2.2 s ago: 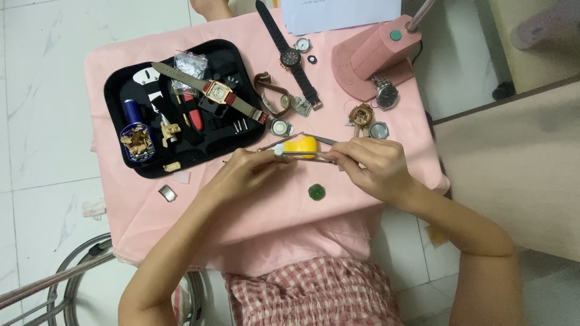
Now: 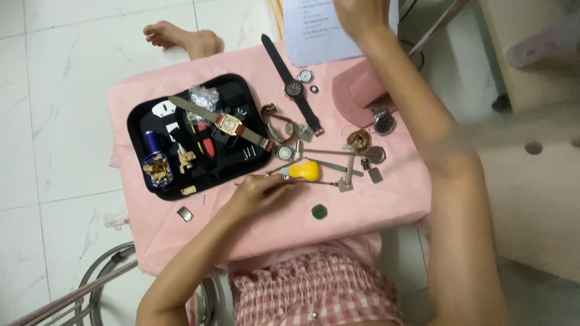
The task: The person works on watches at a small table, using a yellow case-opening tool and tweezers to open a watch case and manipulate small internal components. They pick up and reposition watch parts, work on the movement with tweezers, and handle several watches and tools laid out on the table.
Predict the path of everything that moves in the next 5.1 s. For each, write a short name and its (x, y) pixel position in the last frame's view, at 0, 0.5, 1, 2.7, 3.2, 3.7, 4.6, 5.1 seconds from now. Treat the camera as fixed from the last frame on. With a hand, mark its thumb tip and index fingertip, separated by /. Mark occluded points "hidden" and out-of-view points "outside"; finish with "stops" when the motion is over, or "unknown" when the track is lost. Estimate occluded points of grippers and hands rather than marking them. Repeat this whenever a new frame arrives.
metal link watch band: (263, 177) (270, 176) (267, 176) (273, 163) (273, 163) (273, 163) (286, 178) (280, 177)
small steel screwdriver-like pin tool: (286, 177) (294, 192) (297, 197) (335, 214) stops

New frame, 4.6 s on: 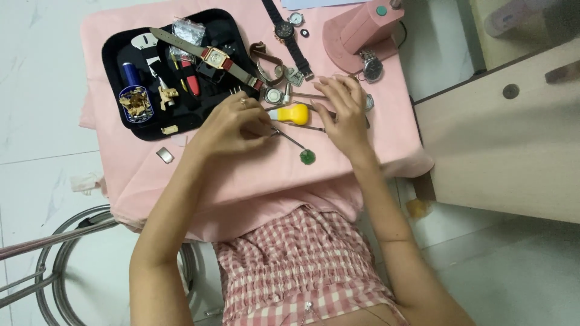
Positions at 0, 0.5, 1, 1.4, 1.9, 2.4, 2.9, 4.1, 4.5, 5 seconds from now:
yellow case-opening knife: (290, 114) (290, 114) (290, 114) (285, 117) (283, 121) (296, 107) (282, 120) (279, 117) (276, 112) (268, 110)
metal link watch band: (267, 135) (261, 135) (262, 133) (260, 130) (259, 133) (259, 131) (262, 127) (259, 124) (262, 122) (258, 126)
small steel screwdriver-like pin tool: (291, 140) (291, 140) (293, 132) (288, 132) (290, 153) stops
left hand: (272, 138)/(268, 123) (265, 144)/(266, 131) (271, 136)/(270, 127) (260, 138)/(261, 129) (257, 142)/(257, 130) (259, 139)/(261, 128) (264, 136)/(264, 122) (258, 130)/(262, 122) (257, 130)/(258, 117) (260, 129)/(257, 109)
right hand: (311, 103)/(312, 86) (310, 105)/(318, 102) (312, 99)/(318, 98) (291, 125)/(298, 104) (292, 121)/(294, 103) (298, 114)/(307, 92) (286, 120)/(280, 105) (274, 117)/(270, 102) (271, 112)/(265, 96) (264, 111)/(255, 96)

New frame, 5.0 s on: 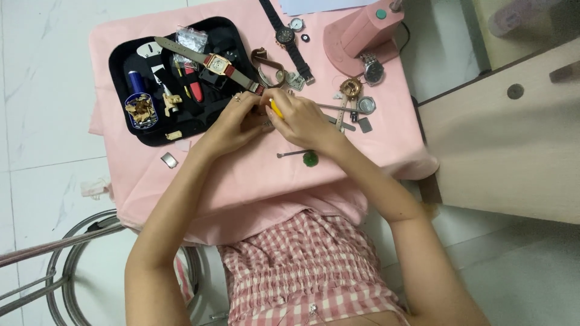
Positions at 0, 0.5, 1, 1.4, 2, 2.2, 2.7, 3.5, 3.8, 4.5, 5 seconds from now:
small watchmaker's hammer: (328, 106) (328, 106) (328, 106) (321, 105) (315, 98) (318, 101) (311, 106) (310, 111) (313, 108) (313, 110) (323, 103)
right hand: (273, 112)/(265, 96) (260, 114)/(254, 77) (290, 101)/(283, 75) (330, 107)/(340, 102) (333, 101)/(331, 111) (333, 105)/(329, 119) (332, 109)/(326, 119) (329, 112)/(326, 119) (331, 109)/(327, 116) (332, 109)/(326, 120) (336, 105)/(337, 112)

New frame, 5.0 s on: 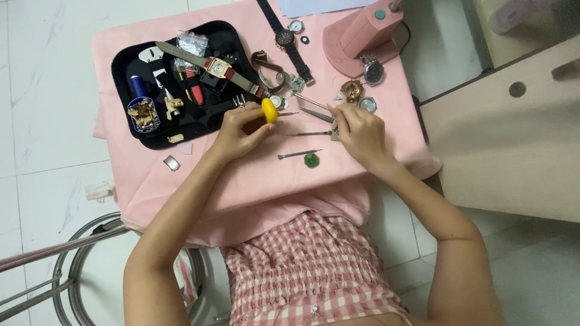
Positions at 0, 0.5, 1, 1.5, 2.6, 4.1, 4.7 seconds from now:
yellow case-opening knife: (269, 111) (270, 111) (293, 101) (291, 107) (288, 108) (281, 126) (281, 118)
small watchmaker's hammer: (322, 106) (324, 118) stops
right hand: (335, 108)/(336, 115) (288, 121)/(288, 95) (283, 102)/(281, 85) (282, 111)/(281, 96) (280, 114)/(277, 97) (275, 123)/(269, 114) (277, 117)/(273, 106)

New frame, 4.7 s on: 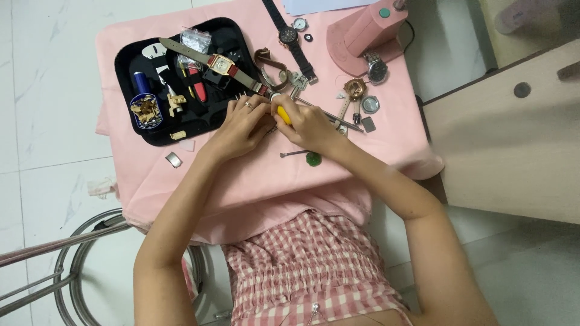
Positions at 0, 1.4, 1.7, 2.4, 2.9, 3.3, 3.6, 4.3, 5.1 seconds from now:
yellow case-opening knife: (283, 115) (277, 129) (279, 124) (280, 120) (281, 115) (276, 111) stops
small watchmaker's hammer: (327, 114) (327, 114) (327, 114) (327, 114) (327, 114) (327, 114) (327, 114) (321, 107) (329, 95)
metal link watch band: (270, 130) hidden hidden (254, 144) (252, 148) (256, 149) (269, 134) hidden hidden
left hand: (268, 129)/(272, 116) (268, 127)/(271, 116) (268, 128)/(270, 119) (267, 125)/(272, 113) (265, 123)/(274, 83) (273, 125)/(255, 70) (282, 127)/(280, 108) stops
right hand: (279, 114)/(275, 102) (276, 123)/(271, 117) (274, 121)/(273, 113) (275, 120)/(272, 110) (272, 121)/(268, 102) (271, 113)/(255, 94) (269, 112)/(252, 90) (324, 114)/(335, 107) (332, 101)/(330, 104)

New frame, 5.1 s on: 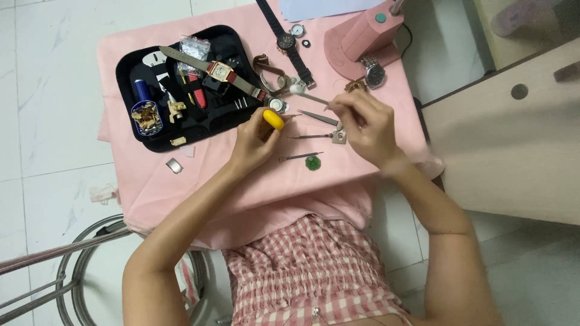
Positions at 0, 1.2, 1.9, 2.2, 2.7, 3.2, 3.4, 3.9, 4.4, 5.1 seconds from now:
small watchmaker's hammer: (324, 102) (309, 115) (306, 117) (308, 118) (308, 122) (310, 124) (309, 125) (306, 124) (308, 116) (310, 119)
right hand: (329, 107)/(328, 110) (318, 117)/(315, 116) (317, 119)/(315, 118) stops

